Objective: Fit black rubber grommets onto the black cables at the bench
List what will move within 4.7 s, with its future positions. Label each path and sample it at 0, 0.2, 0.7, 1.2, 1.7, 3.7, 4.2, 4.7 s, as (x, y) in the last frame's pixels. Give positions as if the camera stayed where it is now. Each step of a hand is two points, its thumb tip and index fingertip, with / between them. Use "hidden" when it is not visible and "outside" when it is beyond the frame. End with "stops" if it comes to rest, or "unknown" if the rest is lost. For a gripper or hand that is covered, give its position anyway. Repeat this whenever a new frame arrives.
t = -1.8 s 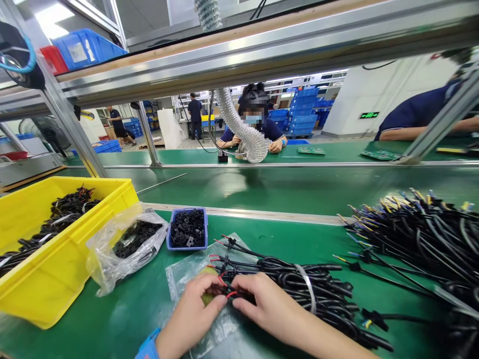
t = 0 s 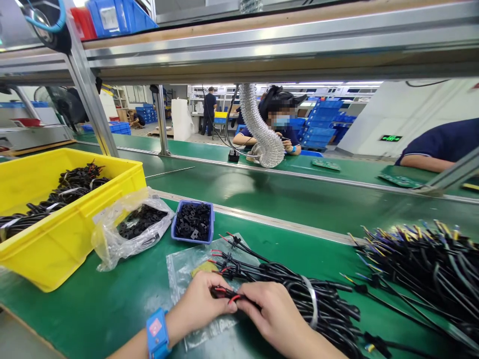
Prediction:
tied bundle of black cables: (298, 295) (298, 296) (299, 296) (302, 292) (300, 291) hidden hidden (297, 280)
left hand: (238, 309)/(236, 305) (233, 307)/(236, 297) (236, 306)/(235, 299) (215, 262)/(218, 242) (198, 231)/(195, 235) unknown
right hand: (239, 298)/(244, 314) (242, 299)/(243, 308) (242, 295)/(248, 310) (247, 276)/(249, 284) (244, 271)/(244, 274) unknown

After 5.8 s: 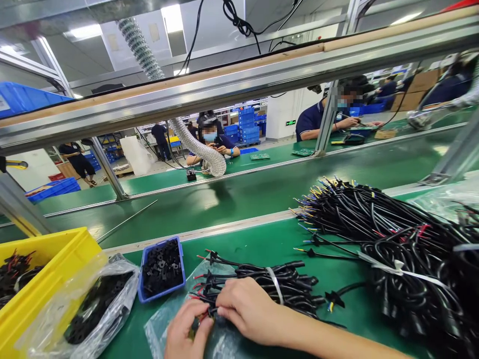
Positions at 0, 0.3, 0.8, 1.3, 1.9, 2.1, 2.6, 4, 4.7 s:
black rubber grommet: (211, 311) (217, 317) (216, 310) (220, 315) (220, 313) (218, 307) (219, 292) hidden hidden
left hand: (209, 316)/(210, 310) (209, 321)/(219, 316) (213, 315)/(216, 310) (216, 323)/(221, 319) (216, 322)/(220, 317) (215, 321)/(219, 310) (201, 319)/(201, 293) (161, 278)/(170, 276) (148, 280)/(160, 272)
right hand: (222, 310)/(225, 319) (223, 316)/(229, 325) (224, 312)/(230, 321) (224, 317)/(230, 329) (226, 313)/(232, 325) (225, 311)/(230, 320) (226, 291)/(230, 301) (221, 296)/(211, 299) (230, 336)/(231, 352)

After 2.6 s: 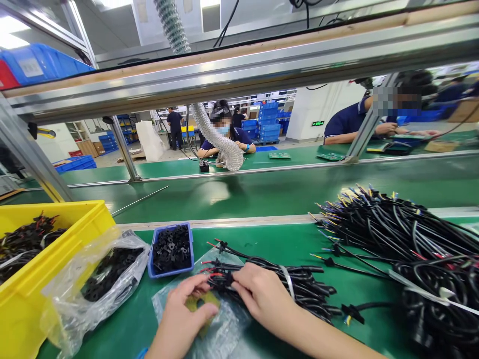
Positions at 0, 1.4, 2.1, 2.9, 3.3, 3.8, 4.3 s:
black rubber grommet: hidden hidden hidden (190, 297) (193, 304) (194, 301) (199, 285)
left hand: (207, 303)/(209, 279) (170, 258)/(178, 257) (159, 258)/(170, 252) (191, 297)/(199, 298) (189, 296)/(203, 304) (193, 303)/(203, 303) (203, 288)/(202, 282)
right hand: (234, 282)/(237, 292) (230, 286)/(218, 286) (236, 324)/(235, 338) (234, 294)/(222, 295) (233, 295)/(223, 295) (228, 299)/(225, 300) (224, 296)/(226, 308)

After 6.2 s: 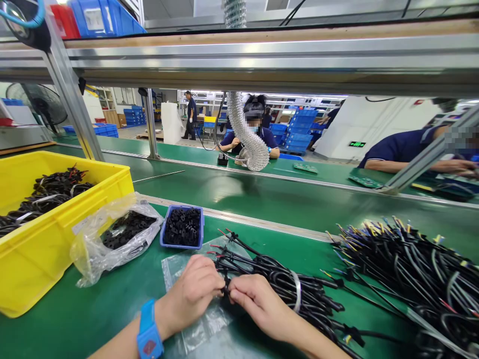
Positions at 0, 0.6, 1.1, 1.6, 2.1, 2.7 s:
left hand: (221, 285)/(228, 293) (225, 283)/(228, 290) (227, 286)/(230, 286) (225, 290)/(224, 285) (224, 291)/(223, 274) (209, 261)/(204, 240)
right hand: (228, 287)/(236, 310) (230, 282)/(241, 304) (230, 282)/(238, 301) (232, 281)/(237, 299) (232, 283)/(231, 291) (251, 293)/(234, 263)

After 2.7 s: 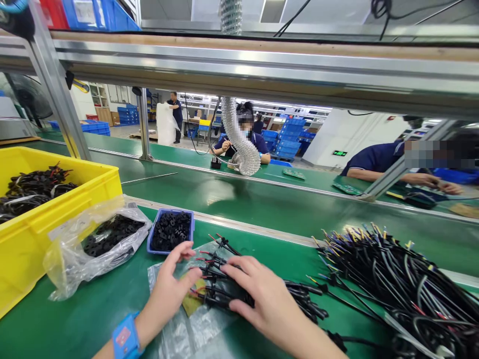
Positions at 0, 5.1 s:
tied bundle of black cables: (273, 293) outside
left hand: (197, 269)/(193, 246) outside/(153, 342)
right hand: (238, 301)/(222, 270) (235, 336)/(226, 326)

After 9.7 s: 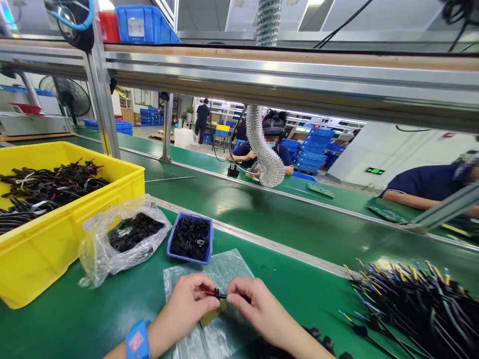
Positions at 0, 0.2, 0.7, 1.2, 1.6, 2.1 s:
black rubber grommet: (217, 293) (221, 299) (222, 300) (225, 300) (225, 302) (244, 272)
left hand: (216, 304)/(218, 298) (218, 304)/(224, 310) (221, 308)/(224, 306) (223, 313)/(225, 301) (224, 314)/(228, 307) (202, 251)/(207, 252)
right hand: (226, 295)/(233, 308) (222, 298)/(234, 316) (229, 304)/(236, 324) (229, 303)/(238, 319) (230, 304)/(238, 323) (247, 279)/(254, 292)

